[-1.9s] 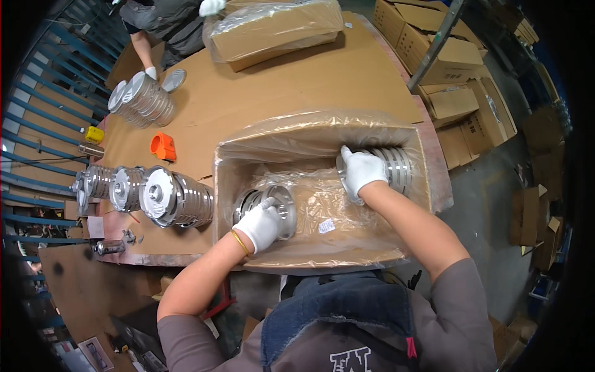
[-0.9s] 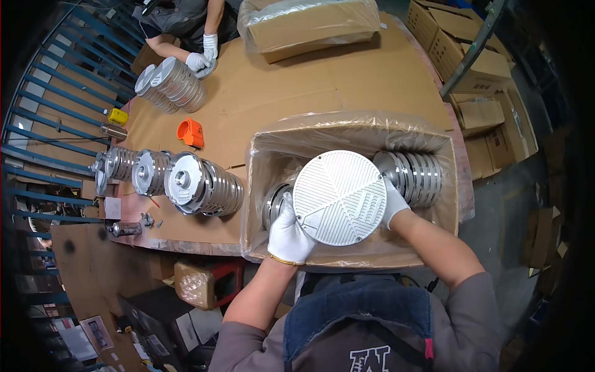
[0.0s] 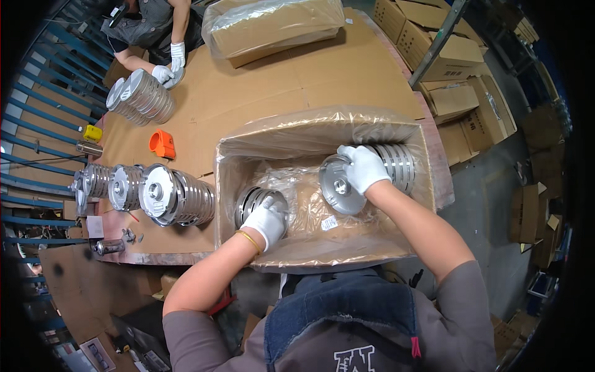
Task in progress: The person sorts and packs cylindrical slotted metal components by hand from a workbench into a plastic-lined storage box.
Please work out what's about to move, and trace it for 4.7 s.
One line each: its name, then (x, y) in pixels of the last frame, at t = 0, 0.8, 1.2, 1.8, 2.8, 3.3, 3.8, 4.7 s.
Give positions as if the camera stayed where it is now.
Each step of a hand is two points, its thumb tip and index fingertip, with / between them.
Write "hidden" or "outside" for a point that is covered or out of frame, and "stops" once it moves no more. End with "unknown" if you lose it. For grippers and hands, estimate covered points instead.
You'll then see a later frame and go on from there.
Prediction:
round ribbed metal cover: (342, 185) (350, 174) stops
round ribbed metal cover: (271, 210) (297, 207) (292, 190) (332, 195) (210, 283) (214, 253) stops
small gray sanding piece: (140, 237) (140, 237) (140, 237) (140, 237) (140, 237) (160, 242) hidden hidden
left hand: (280, 228)/(283, 222) (281, 222)/(278, 218) (237, 196)/(262, 183) (316, 244)/(306, 213) (156, 246)/(149, 241) (167, 241)/(168, 239) (200, 248)/(201, 244) (199, 256)/(201, 253)
right hand: (349, 165)/(343, 151) (342, 198)/(338, 188) (351, 200)/(349, 189) (373, 170)/(350, 165) (213, 268)/(214, 257) (216, 239)/(222, 240) stops

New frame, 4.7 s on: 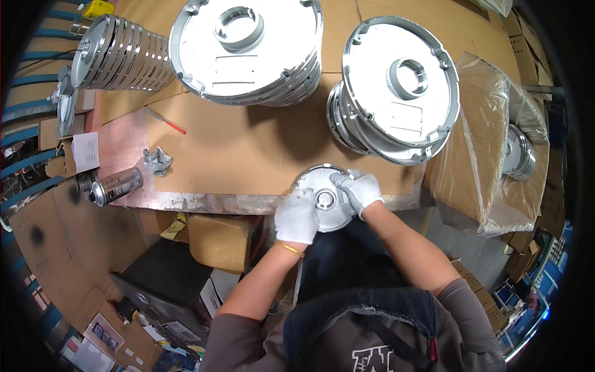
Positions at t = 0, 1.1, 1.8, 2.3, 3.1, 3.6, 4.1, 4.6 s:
round ribbed metal cover: (324, 198) (339, 232) hidden (524, 157) (529, 156) (536, 158) stops
round ribbed metal cover: (470, 162) (470, 162) (470, 162) (470, 162) (470, 162) (479, 159) (510, 173) (547, 185)
left hand: (308, 198)/(312, 193) (245, 187)/(228, 176) (485, 255)/(491, 213) (502, 132)/(487, 128) (494, 112)/(494, 123) (482, 179)/(477, 156) (489, 177)/(484, 178) (507, 159)/(510, 151)
right hand: (332, 175)/(335, 179) (336, 230)/(321, 221) (530, 191)/(518, 173) (527, 164)/(523, 155) (504, 168)/(514, 131) (500, 170)/(507, 139) (503, 173)/(507, 149) (538, 169)/(532, 159)

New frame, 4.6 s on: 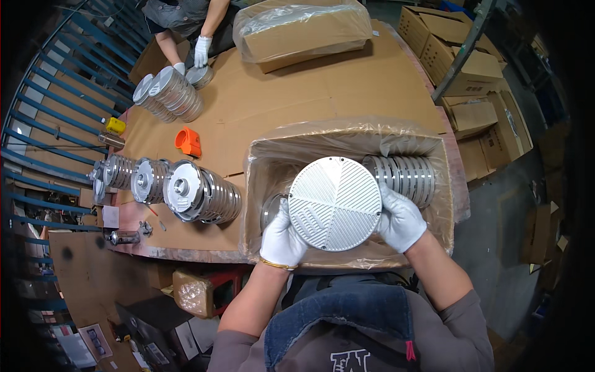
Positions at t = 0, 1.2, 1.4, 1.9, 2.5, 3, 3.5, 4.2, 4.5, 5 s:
round ribbed metal cover: (335, 204) (358, 186) (353, 183) (359, 176) (359, 176) hidden hidden hidden hidden hidden
round ribbed metal cover: (276, 213) (305, 220) (295, 208) (296, 204) (321, 227) (338, 204) (349, 185) (343, 183) (343, 183) hidden
round ribbed metal cover: (183, 188) (183, 188) (183, 188) (183, 188) (183, 188) (182, 188) (178, 185) (262, 211) (299, 222) (332, 195)
left hand: (281, 202)/(300, 193) (290, 231)/(288, 227) (271, 215)/(278, 212) (252, 214)/(270, 201) (324, 269)/(327, 261) (200, 214)/(188, 197) (187, 199)/(181, 191) (208, 232)/(227, 209) (304, 274)/(304, 260) (208, 215)/(199, 202)
right hand: (385, 186)/(364, 182) (362, 168)/(361, 161) (359, 185)/(356, 178) (355, 213)/(355, 209) (366, 166)/(332, 180) (347, 185)/(335, 163) (349, 170)/(350, 163) (348, 209)/(347, 198) (339, 169)/(304, 187) (339, 181)/(336, 155)

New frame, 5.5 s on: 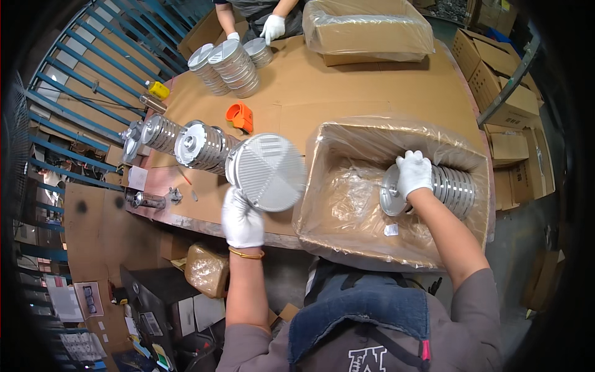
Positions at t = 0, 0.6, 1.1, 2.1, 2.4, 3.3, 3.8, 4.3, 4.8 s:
round ribbed metal cover: (268, 173) (366, 202) (384, 191) (387, 180) (387, 180) hidden hidden hidden hidden
round ribbed metal cover: hidden (251, 164) (247, 165) (334, 194) (349, 190) (381, 182) stops
left hand: (240, 191)/(243, 180) (345, 255)/(348, 242) (249, 195)/(243, 182) (277, 204)/(297, 193) (314, 198)/(322, 188) (387, 176)/(386, 169) (380, 159)/(377, 170) (386, 212)/(384, 184) (393, 208)/(375, 175)
right hand: (403, 170)/(401, 165) (405, 156)/(370, 173) (390, 176)/(387, 152) (386, 207)/(385, 195) (390, 201)/(386, 196) (395, 224)/(392, 230) (402, 227)/(398, 224) (407, 234)/(409, 229) (409, 238)/(411, 229)

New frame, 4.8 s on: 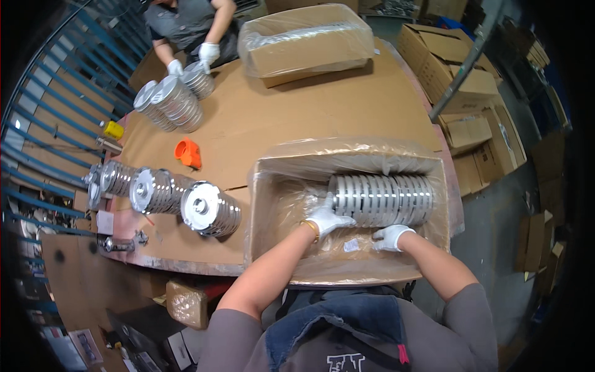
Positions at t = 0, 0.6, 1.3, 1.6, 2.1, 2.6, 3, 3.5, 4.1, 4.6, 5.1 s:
round ribbed metal cover: (333, 198) (332, 202) (311, 201) hidden hidden hidden hidden hidden hidden hidden hidden
round ribbed metal cover: (200, 206) (205, 203) (244, 216) (283, 208) (331, 199) (337, 196) (314, 197) hidden hidden hidden hidden
round ribbed metal cover: hidden hidden (202, 206) (202, 206) (211, 203) (214, 212) (234, 214) (278, 208) (318, 201) (313, 197) (313, 197)
round ribbed metal cover: hidden hidden hidden hidden hidden hidden (194, 209) (209, 207) (211, 205) (220, 212) (248, 223)
left hand: (352, 221)/(331, 190) (225, 224)/(216, 211) (201, 214)/(226, 200) (230, 220)/(226, 207) (227, 226)/(223, 219) (177, 222)/(190, 210) (198, 218)/(215, 204) (230, 224)/(222, 212) (222, 224)/(218, 217) (187, 227)/(196, 214) (209, 228)/(224, 214)
right hand: (374, 247)/(376, 236) (339, 225)/(335, 219) (298, 203)/(279, 196) (321, 201)/(310, 191) (338, 217)/(338, 216) (341, 216)/(343, 212) (292, 215)/(290, 210) (312, 242)/(302, 227) (334, 215)/(331, 208) (320, 239)/(318, 224) (295, 203)/(275, 208)

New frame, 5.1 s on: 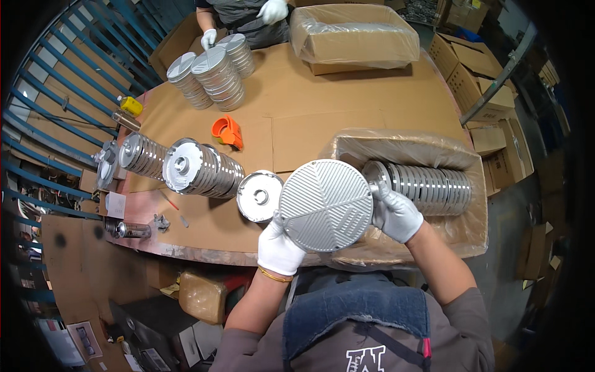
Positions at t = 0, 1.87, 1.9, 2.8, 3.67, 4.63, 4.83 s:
round ribbed metal cover: (325, 206) (376, 188) (375, 188) (378, 180) hidden hidden hidden
round ribbed metal cover: (260, 196) (264, 195) (264, 195) (341, 198) (395, 213) hidden hidden
round ribbed metal cover: hidden hidden hidden (269, 194) (251, 194) (393, 219) (403, 215)
left hand: (276, 212)/(293, 197) (274, 217)/(271, 208) (274, 217)/(271, 207) (308, 217)/(319, 196) (255, 206)/(251, 203) (318, 229)/(312, 211) (278, 220)/(275, 210)
right hand: (378, 185)/(351, 192) (395, 192)/(382, 191) (392, 193)/(380, 192) (392, 171)/(355, 174) (397, 189)/(358, 189) (394, 199)/(357, 196) (407, 187)/(363, 193)

